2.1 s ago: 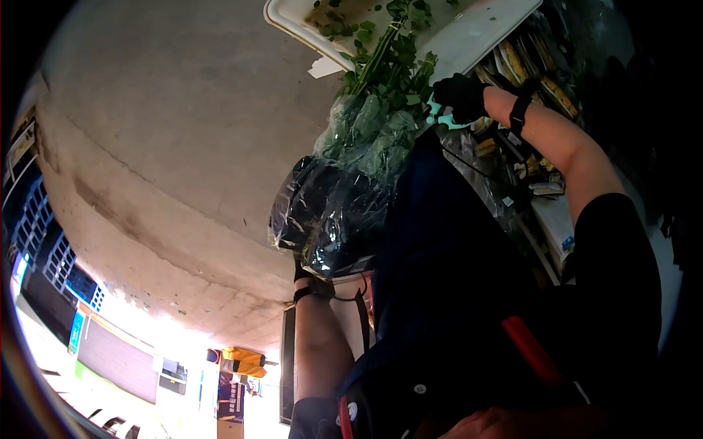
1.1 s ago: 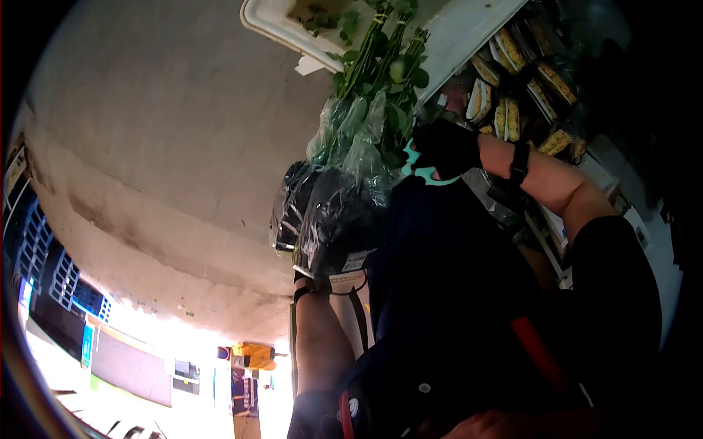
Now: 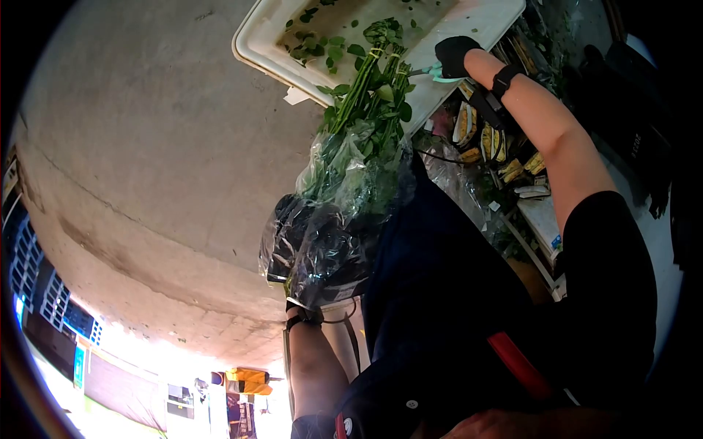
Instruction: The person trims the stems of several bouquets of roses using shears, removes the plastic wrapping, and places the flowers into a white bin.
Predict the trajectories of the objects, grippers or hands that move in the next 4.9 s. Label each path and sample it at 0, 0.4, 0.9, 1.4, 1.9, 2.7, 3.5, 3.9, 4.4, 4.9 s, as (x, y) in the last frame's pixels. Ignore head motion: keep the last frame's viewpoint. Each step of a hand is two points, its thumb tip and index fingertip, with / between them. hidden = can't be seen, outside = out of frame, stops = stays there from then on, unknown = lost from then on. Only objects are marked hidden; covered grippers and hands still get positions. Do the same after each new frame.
teal-handled shears: (435, 72) (430, 77) (440, 73) (431, 79) (404, 208) hidden (426, 120) (396, 158) (402, 140) (388, 222)
clear plastic wrap: (360, 189) (360, 188) (360, 187) (361, 188) (351, 195) (343, 194) (346, 182) (347, 183) (351, 182) (350, 176)
left hand: (317, 267)/(306, 254) (317, 271)/(305, 258) (324, 264)/(312, 249) (319, 265)/(309, 255) (319, 266)/(315, 258) (307, 254)/(314, 248) (302, 266)/(308, 256) (299, 263)/(303, 253) (296, 264)/(303, 259) (305, 259)/(314, 254)
right hand: (439, 76)/(448, 63) (440, 81)/(447, 72) (444, 80)/(452, 66) (440, 79)/(446, 69) (390, 219)/(391, 210) (508, 166)/(508, 150) (446, 132)/(435, 101) (418, 162)/(404, 139) (422, 148)/(400, 124) (410, 221)/(388, 204)

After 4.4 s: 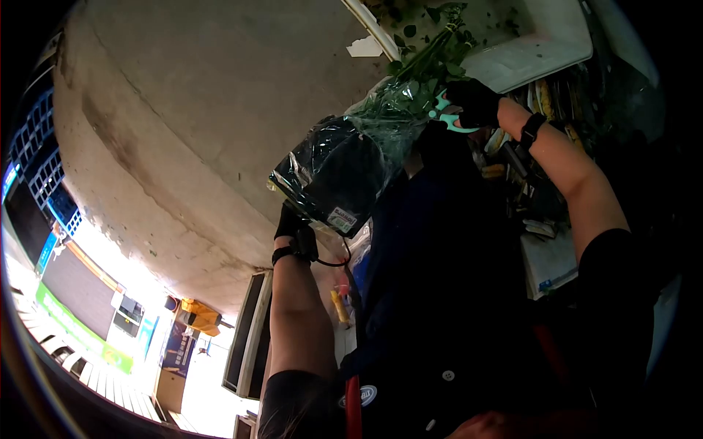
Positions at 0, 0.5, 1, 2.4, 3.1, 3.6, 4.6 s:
teal-handled shears: (442, 113) (402, 177) (436, 132) (493, 78) (496, 70) (508, 69) (519, 62)
clear plastic wrap: (379, 134) (378, 134) (382, 141) (390, 142) (389, 141) (392, 143) (395, 144)
left hand: (296, 191)/(305, 189) (305, 194)/(315, 194) (313, 197)/(322, 195) (307, 189)/(318, 186) (309, 194)/(313, 192) (301, 190)/(310, 188) (302, 192)/(311, 191)
right hand: (457, 126)/(445, 99) (424, 184)/(409, 161) (450, 145)/(447, 127) (489, 100)/(494, 85) (498, 74)/(512, 73) (510, 71)/(517, 69) (522, 71)/(535, 62)

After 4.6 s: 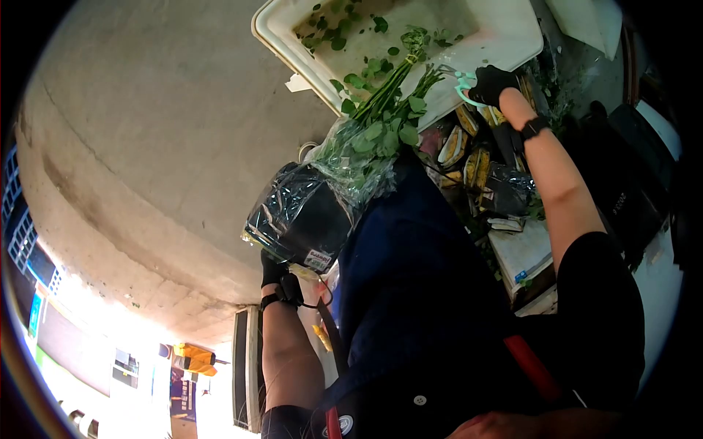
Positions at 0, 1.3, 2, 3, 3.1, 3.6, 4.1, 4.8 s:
teal-handled shears: (464, 82) (438, 73) (433, 84) (382, 124) (364, 139) (370, 136) (350, 138) (324, 146)
clear plastic wrap: (351, 178) (353, 188) (357, 185) (356, 188) (356, 190) (353, 193) hidden hidden
left hand: (273, 239)/(280, 236) (271, 261)/(282, 242) (275, 255)/(287, 240) (266, 251)/(279, 234) (269, 249)/(277, 233) (275, 244)/(272, 233) unknown
right hand: (468, 92)/(480, 78) (443, 79)/(455, 67) (437, 86)/(451, 75) (391, 137)/(394, 123) (374, 151)/(378, 134) (378, 148)/(378, 129) (359, 150)/(363, 136) (337, 145)/(324, 131)

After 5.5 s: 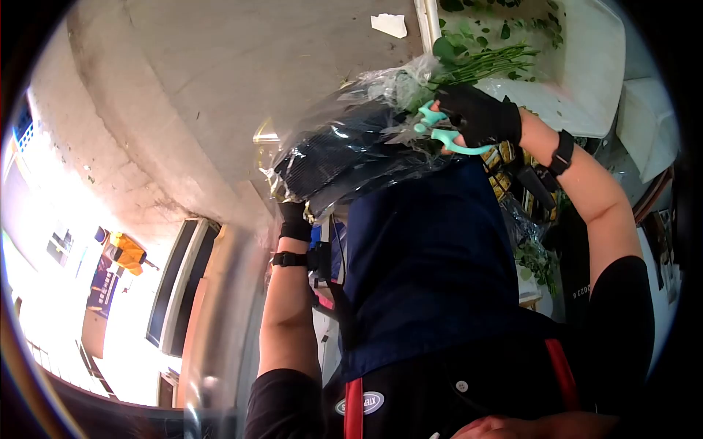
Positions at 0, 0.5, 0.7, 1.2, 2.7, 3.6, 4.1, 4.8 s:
teal-handled shears: (434, 126) (422, 140) (441, 175) outside outside (410, 380) (401, 383) (415, 394)
rose bouquet in black sleeve with label: hidden (381, 187) (393, 209) outside hidden (466, 429) (452, 415) (465, 412)
rose bouquet in black sleeve: hidden (343, 144) (348, 158) outside hidden (503, 427) (481, 419) (516, 418)
clear plastic wrap: hidden (395, 159) (406, 158) (389, 167) (468, 87) (471, 158) (484, 191) (486, 194)
clear plastic wrap: hidden (361, 106) (358, 108) hidden hidden (493, 418) (472, 410) hidden
right hand: (449, 151)/(432, 113) (441, 150)/(430, 115) (467, 184)/(449, 145) outside outside (402, 385)/(410, 374) (393, 388)/(403, 377) (411, 396)/(418, 392)

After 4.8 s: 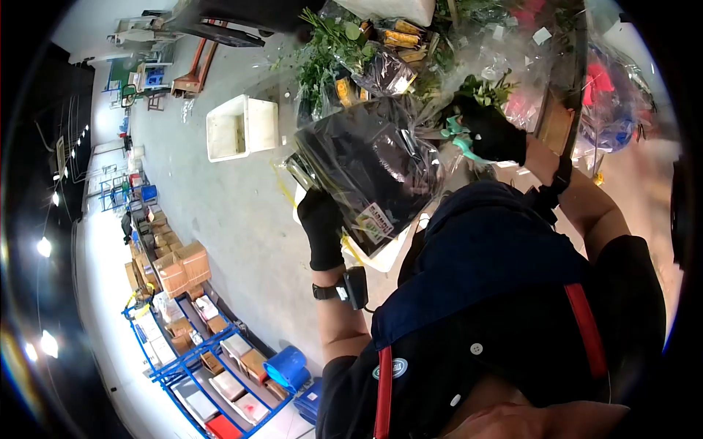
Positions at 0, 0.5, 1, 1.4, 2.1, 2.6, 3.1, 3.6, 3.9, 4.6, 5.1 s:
teal-handled shears: (456, 134) (427, 190) (394, 218) (481, 220) (545, 133) (553, 130) (555, 127) (555, 127) (555, 127) hidden hidden
rose bouquet in black sleeve with label: (373, 165) (366, 185) (364, 176) (374, 156) (373, 131) (349, 114) (327, 111) (298, 151) (309, 177) hidden hidden
rose bouquet in black sleeve: (308, 170) (313, 179) (314, 178) (323, 177) (317, 145) (296, 120) (282, 133) (267, 177) (277, 185) outside outside
clear plastic wrap: (401, 165) (401, 184) (387, 193) (447, 188) (446, 196) (446, 196) (447, 174) (459, 169) hidden hidden hidden
left hand: (327, 195)/(331, 196) (340, 205)/(339, 209) (340, 195)/(341, 199) (342, 186)/(345, 175) (342, 152)/(335, 162) (326, 133)/(322, 146) (317, 135)/(316, 145) (307, 170)/(307, 179) (315, 186)/(315, 197) outside outside
right hand: (459, 144)/(454, 130) (433, 188)/(425, 174) (389, 201)/(390, 214) (482, 228)/(481, 217) (543, 156)/(546, 148) (555, 137)/(558, 140) (410, 100)/(414, 118) (376, 119)/(364, 128) (399, 149)/(383, 158) unknown

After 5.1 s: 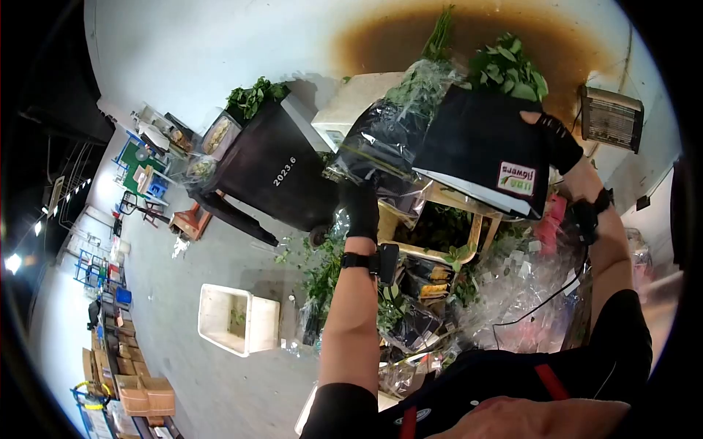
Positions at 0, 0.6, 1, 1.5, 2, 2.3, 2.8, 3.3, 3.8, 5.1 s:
rose bouquet in black sleeve with label: (489, 137) (445, 95) (445, 95) (445, 95) (445, 95) (445, 95) (445, 95) (445, 95) (545, 116) (479, 93)
rose bouquet in black sleeve: (387, 143) (377, 129) (369, 143) (351, 127) (348, 110) (354, 121) (356, 104) (409, 90) (437, 96) (437, 96)
clear plastic wrap: (404, 115) (387, 123) (382, 133) (368, 128) (381, 160) (399, 149) (423, 149) (424, 180) (393, 170) (447, 178)
left hand: (372, 175)/(356, 167) (359, 156)/(338, 142) (373, 187)/(347, 175) (368, 155)/(364, 154) (340, 134)/(341, 127) (347, 143)/(346, 146) (326, 142)/(324, 130) (404, 131)/(400, 119) (472, 140)/(466, 134) (388, 155)/(389, 126)
right hand: (524, 112)/(511, 113) (444, 115)/(448, 91) (391, 154)/(391, 149) (361, 108)/(364, 109) (383, 177)/(400, 166) (421, 181)/(438, 173) (466, 212)/(473, 204) (453, 221)/(461, 215) (435, 213)/(434, 218) (458, 172)/(464, 170)

